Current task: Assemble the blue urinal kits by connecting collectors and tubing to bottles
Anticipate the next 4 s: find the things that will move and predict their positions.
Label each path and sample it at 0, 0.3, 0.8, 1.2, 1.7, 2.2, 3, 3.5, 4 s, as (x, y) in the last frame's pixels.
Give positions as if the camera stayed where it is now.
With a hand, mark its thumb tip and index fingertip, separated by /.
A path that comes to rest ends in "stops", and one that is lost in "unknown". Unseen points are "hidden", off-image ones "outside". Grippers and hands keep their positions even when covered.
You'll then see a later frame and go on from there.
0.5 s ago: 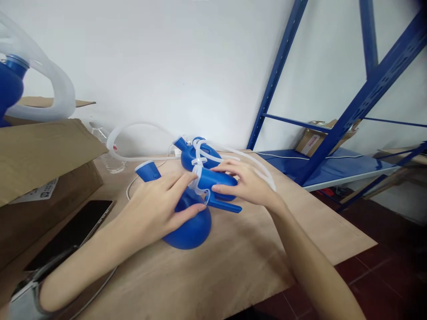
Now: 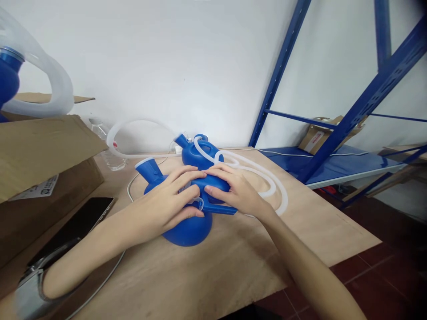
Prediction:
blue collector cup with tubing: (213, 189) (213, 190) (213, 194) (216, 192) (212, 202) (221, 184) (217, 186) (216, 191) (218, 186)
translucent cap with ring and strap: (198, 201) (199, 205) (191, 189) (193, 192) (188, 206) (177, 210) (183, 217) (174, 221) (136, 211)
left hand: (201, 209)/(197, 205) (205, 220)/(197, 205) (200, 218)/(190, 229) (197, 211)/(201, 180) (183, 188)/(192, 182) (183, 186)/(195, 186) (198, 189)/(193, 200) (200, 194)/(195, 204) (176, 188)/(165, 195)
right hand: (204, 188)/(200, 176) (204, 190)/(199, 174) (205, 196)/(199, 178) (210, 193)/(205, 176) (201, 214)/(206, 184) (217, 190)/(220, 168) (211, 194)/(213, 174) (210, 198)/(209, 177) (214, 184)/(211, 174)

